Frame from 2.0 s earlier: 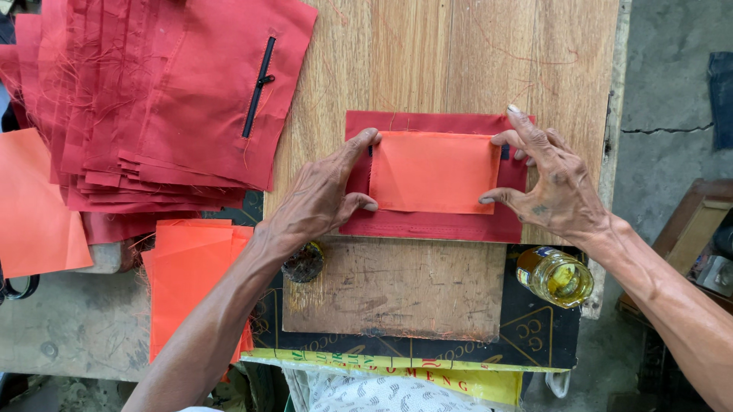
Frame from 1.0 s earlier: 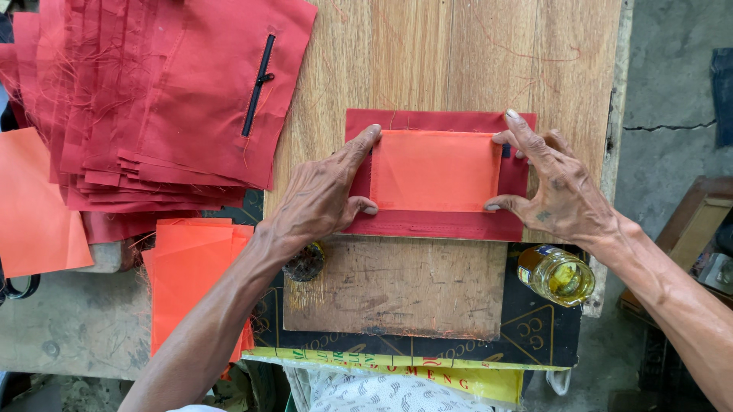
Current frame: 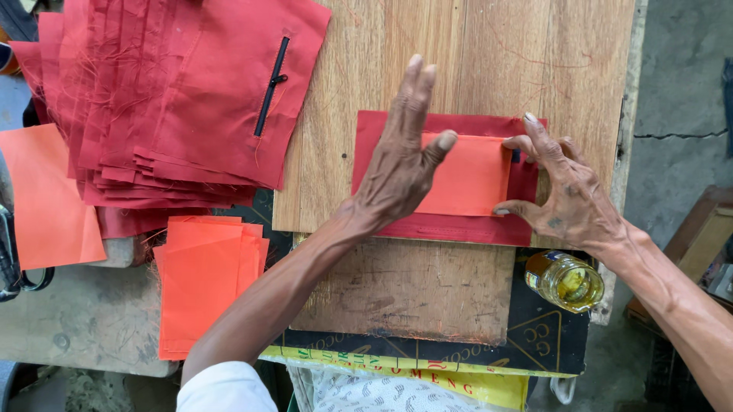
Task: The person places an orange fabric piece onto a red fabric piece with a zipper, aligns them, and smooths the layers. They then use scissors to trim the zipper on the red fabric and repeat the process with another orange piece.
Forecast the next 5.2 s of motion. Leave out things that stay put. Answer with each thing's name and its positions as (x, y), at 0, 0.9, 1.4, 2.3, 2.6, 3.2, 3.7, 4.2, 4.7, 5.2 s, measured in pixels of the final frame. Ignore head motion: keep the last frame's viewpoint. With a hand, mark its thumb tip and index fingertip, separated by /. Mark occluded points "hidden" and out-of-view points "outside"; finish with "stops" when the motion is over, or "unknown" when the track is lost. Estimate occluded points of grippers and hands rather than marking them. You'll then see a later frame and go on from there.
orange fabric rectangle: (452, 176) (449, 172) (447, 173) (453, 178) (452, 171) (450, 171) (443, 170) (419, 169) (407, 179) (404, 175)
red zippered fabric panel: (449, 180) (451, 177) (448, 175) (451, 178) (453, 173) (449, 174) (443, 175) (419, 173) (406, 180) (404, 177)
left hand: (454, 134)/(422, 71) (452, 61)/(460, 11) (490, 69)/(499, 17) (532, 76)/(571, 26) (489, 37)/outside (392, 203)/(380, 130) (390, 203)/(379, 132) (375, 198)/(362, 132) (369, 204)/(360, 138) (369, 202)/(362, 137)
right hand: (499, 216)/(532, 116) (502, 216)/(540, 112) (500, 217)/(537, 117) (500, 214)/(557, 113) (504, 216)/(561, 111) (502, 216)/(557, 116) (509, 197)/(553, 91) (512, 57)/outside (551, 71)/(615, 23) (482, 126)/(517, 79)

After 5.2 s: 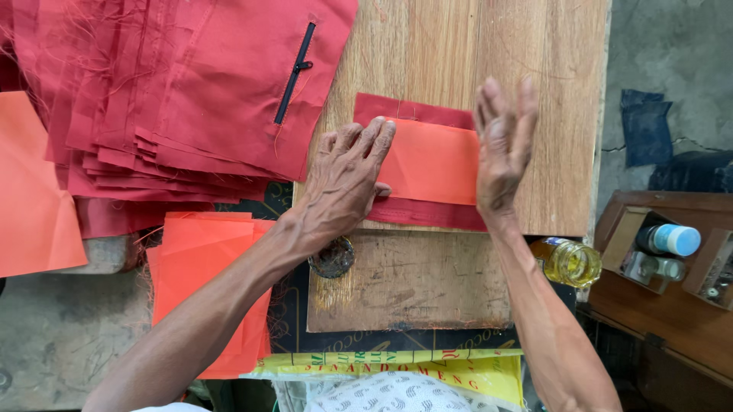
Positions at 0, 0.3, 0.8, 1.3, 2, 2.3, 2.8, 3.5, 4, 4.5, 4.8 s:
orange fabric rectangle: (428, 161) (430, 161) (417, 160) (426, 158) (460, 164) (449, 162) (433, 156) (432, 149) (429, 150) (429, 150) (432, 111)
red zippered fabric panel: (428, 164) (430, 163) (419, 162) (429, 160) (459, 165) (445, 162) (431, 157) (429, 155) (424, 154) (423, 157) (427, 116)
left hand: (385, 191)/(386, 123) (389, 190)/(388, 122) (385, 190)/(384, 120) (383, 191)/(385, 120) (384, 188)/(387, 116) (381, 187)/(388, 113) (384, 184)/(384, 114) (391, 177)/(385, 101) (379, 93)/(381, 58) (399, 79)/(378, 42) (399, 61)/outside
right hand: (508, 113)/(535, 74) (498, 119)/(521, 80) (442, 121)/(469, 78) (489, 128)/(511, 89) (421, 121)/(442, 78) (408, 120)/(435, 75) (522, 104)/(544, 68) (485, 173)/(515, 86) (488, 172)/(506, 90) (492, 169)/(513, 88) (541, 106)/(571, 67)

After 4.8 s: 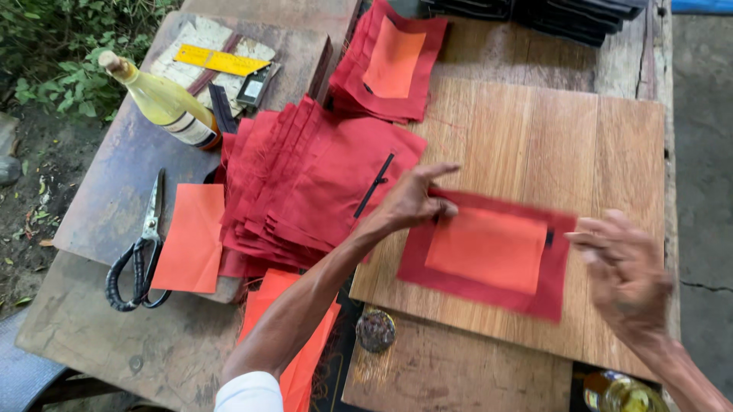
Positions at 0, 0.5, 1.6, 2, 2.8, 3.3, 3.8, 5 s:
orange fabric rectangle: (486, 248) (392, 29) (367, 76) (353, 103) (353, 103) (353, 103) (353, 103) hidden
red zippered fabric panel: (487, 253) (392, 36) (347, 121) stops
red zippered fabric panel: (353, 180) (353, 180) (353, 180) (353, 180) (350, 179) (353, 189) (427, 331) (482, 287)
left hand: (454, 210)/(454, 165) (357, 43)/(325, 36) (258, 226)/(252, 213) (283, 263)/(280, 263) (370, 175)/(368, 178) (353, 155)/(355, 152) (393, 271)/(428, 269) (428, 258)/(425, 252)
right hand: (579, 255)/(586, 225) (626, 252)/(656, 215) (565, 356)/(594, 317) (418, 351)/(427, 319) (437, 346)/(453, 313) (443, 352)/(458, 318) (544, 310)/(617, 209) (543, 253)/(553, 209)

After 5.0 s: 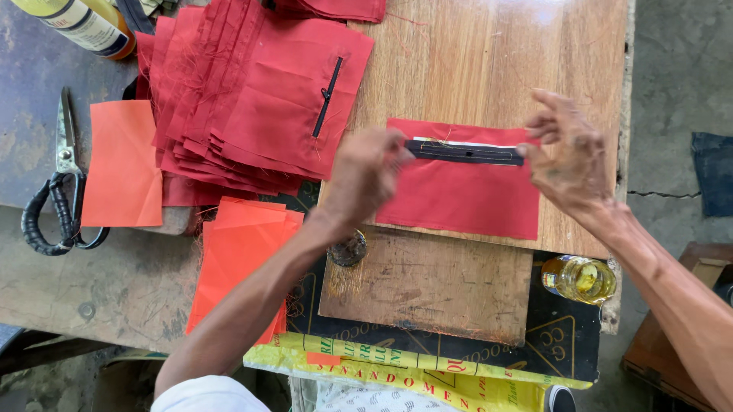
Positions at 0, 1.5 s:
left hand: (404, 159)/(399, 152) (439, 198)/(442, 188)
right hand: (520, 144)/(533, 92) (439, 113)/(430, 94)

